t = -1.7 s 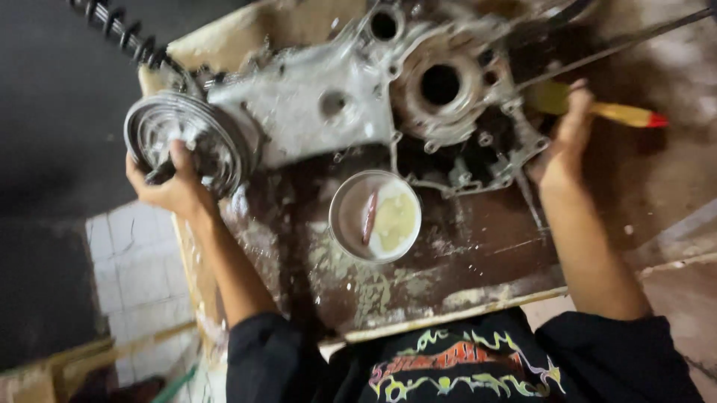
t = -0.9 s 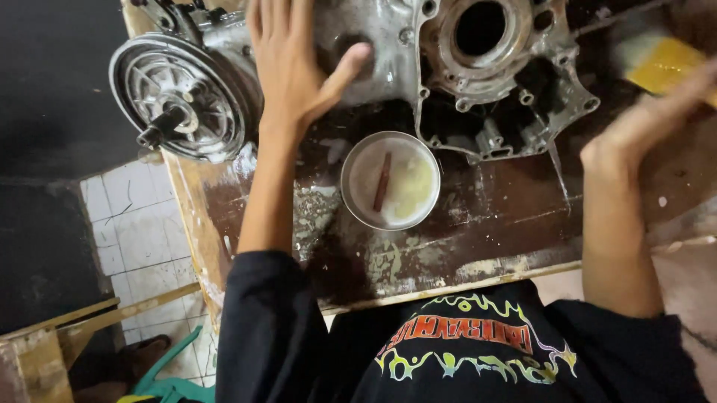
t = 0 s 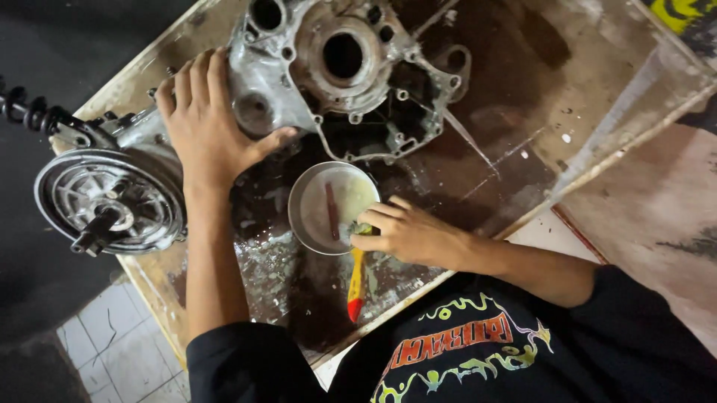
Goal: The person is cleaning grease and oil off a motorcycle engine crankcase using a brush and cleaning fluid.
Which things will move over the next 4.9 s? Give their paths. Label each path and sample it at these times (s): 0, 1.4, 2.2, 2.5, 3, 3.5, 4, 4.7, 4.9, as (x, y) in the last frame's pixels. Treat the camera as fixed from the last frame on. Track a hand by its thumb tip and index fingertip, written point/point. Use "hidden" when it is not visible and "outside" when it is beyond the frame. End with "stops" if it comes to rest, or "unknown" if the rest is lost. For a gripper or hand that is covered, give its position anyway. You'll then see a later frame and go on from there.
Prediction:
motorcycle engine crankcase assembly: (274, 112) (260, 114) (261, 112) (262, 117) (257, 120) (257, 112) stops
yellow paintbrush with red tip: (357, 269) outside outside outside outside (581, 61) (539, 63) (552, 58) (517, 82)
round metal bowl: (334, 208) outside stops
left hand: (296, 133)/(212, 57) (279, 125)/(199, 59) (280, 125)/(201, 60) (278, 125)/(201, 57) (276, 134)/(198, 61) (280, 126)/(197, 53) stops
right hand: (381, 242)/(352, 239) (556, 23)/(573, 17) outside outside outside (525, 47)/(537, 24) (488, 44)/(493, 27) (494, 54)/(493, 54) (479, 61)/(479, 61)

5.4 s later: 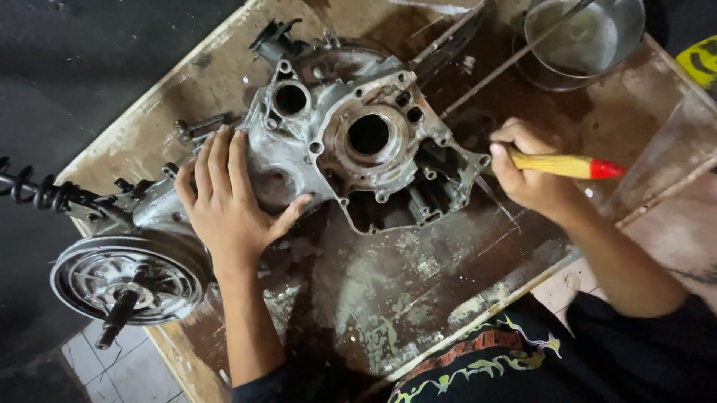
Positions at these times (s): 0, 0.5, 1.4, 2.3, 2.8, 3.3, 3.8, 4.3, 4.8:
yellow paintbrush with red tip: (543, 163) (548, 164) (582, 135) hidden hidden (554, 87) (537, 56) (564, 76) (530, 127)
right hand: (503, 137)/(504, 137) (504, 153)/(504, 154) (524, 120)/(519, 127) (606, 32)/(604, 45) (601, 32)/(601, 36) (520, 94)/(513, 86) (493, 72)/(487, 83) (498, 102)/(493, 98) (477, 125)/(479, 119)

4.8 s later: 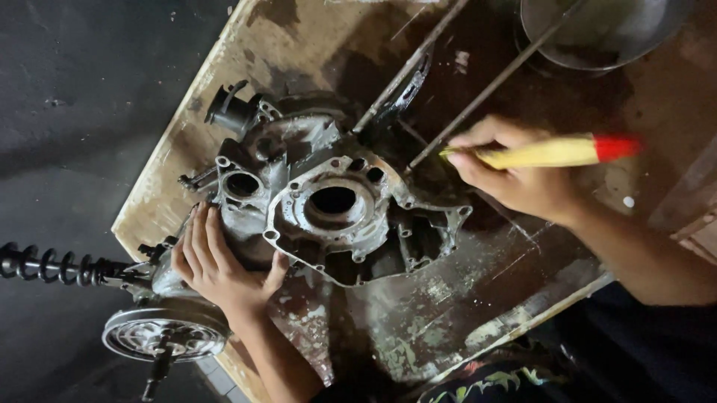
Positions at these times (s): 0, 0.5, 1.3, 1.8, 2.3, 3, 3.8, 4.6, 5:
motorcycle engine crankcase assembly: (269, 232) (266, 226) (260, 238) (263, 237) (262, 237) (263, 239) (267, 242) (263, 245) (260, 247)
yellow paintbrush with red tip: (527, 156) (571, 134) (556, 197) (544, 169) (558, 175) (553, 159) (477, 128) (429, 111) (439, 138)
left hand: (281, 244)/(209, 207) (290, 245)/(211, 212) (306, 268)/(211, 201) (307, 268)/(212, 201) (307, 269)/(209, 201) (306, 271)/(211, 203) (314, 270)/(213, 206) (317, 271)/(213, 207) (311, 274)/(211, 209)
right hand: (464, 155)/(467, 147) (494, 152)/(492, 144) (481, 201)/(480, 193) (474, 187)/(485, 189) (480, 190)/(488, 197) (494, 166)/(491, 176) (433, 112)/(439, 135) (389, 112)/(403, 127) (399, 139)/(406, 144)

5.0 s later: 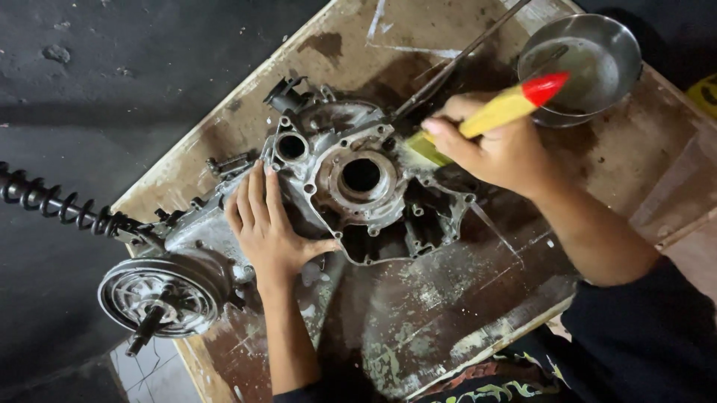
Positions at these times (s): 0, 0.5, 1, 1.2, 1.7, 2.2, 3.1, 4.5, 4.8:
motorcycle engine crankcase assembly: (305, 208) (301, 207) (300, 191) (300, 197) (306, 198) (303, 200) (310, 201) stops
yellow paintbrush with red tip: (479, 122) (511, 109) (681, 64) (582, 71) (500, 80) (449, 54) (360, 21) (415, 23) (374, 15)
right hand: (447, 120)/(450, 128) (453, 144)/(448, 132) (639, 66)/(641, 60) (573, 80)/(584, 66) (468, 79)/(468, 86) (418, 73)/(406, 59) (346, 44)/(340, 53) (391, 54)/(391, 75) (353, 33)/(347, 53)

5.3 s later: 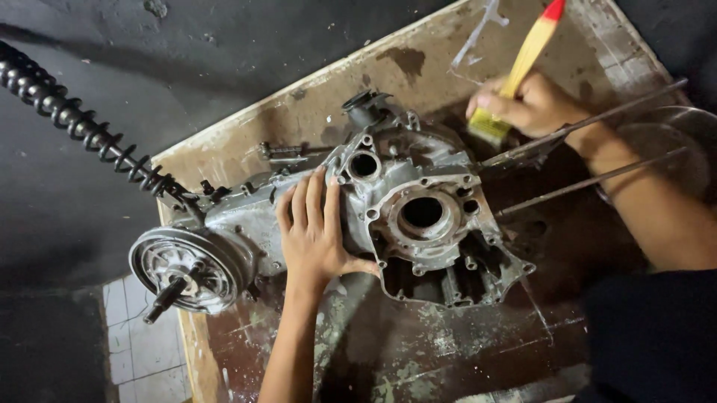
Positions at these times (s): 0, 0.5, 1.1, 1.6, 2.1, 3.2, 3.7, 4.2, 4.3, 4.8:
motorcycle engine crankcase assembly: (353, 218) (350, 216) (361, 220) (355, 224) (346, 229) (356, 226) (364, 226) (368, 222) (367, 221) (367, 226)
yellow paintbrush with red tip: (515, 76) (567, 83) (672, 116) (586, 98) (432, 65) (426, 82) (479, 106) (513, 138) (518, 146) (512, 129)
left hand: (391, 267)/(329, 176) (388, 269)/(328, 177) (397, 285)/(379, 168) (393, 301)/(381, 184) (393, 287)/(329, 162) (404, 281)/(337, 170) (410, 274)/(342, 170) (411, 283)/(347, 181) (412, 282)/(347, 180) (397, 274)/(337, 168)
right hand: (483, 102)/(475, 110) (530, 111)/(519, 115) (651, 126)/(666, 121) unknown

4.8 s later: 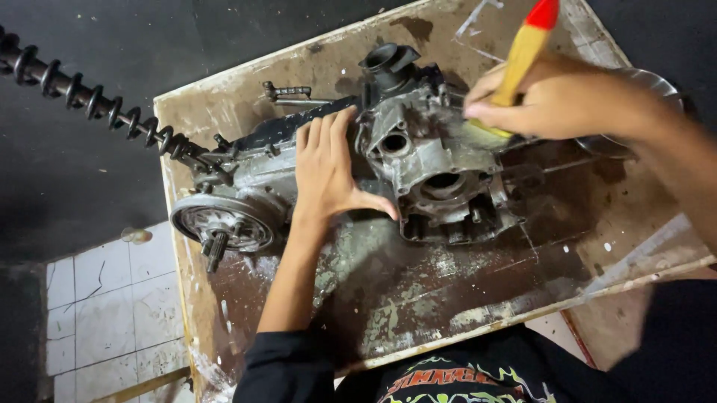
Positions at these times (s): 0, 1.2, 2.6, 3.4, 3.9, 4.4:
yellow paintbrush with red tip: (513, 76) (503, 174) (505, 57) (480, 162) (526, 68) (553, 46)
left hand: (398, 215)/(346, 108) (399, 203)/(351, 92) (400, 213)/(352, 98) (399, 215)/(352, 106) (379, 165)/(351, 102) (383, 156)/(359, 102)
right hand: (469, 111)/(468, 109) (457, 162)/(463, 150) (471, 97)/(478, 91) (457, 173)/(452, 154) (498, 97)/(501, 86) (516, 91)/(506, 76)

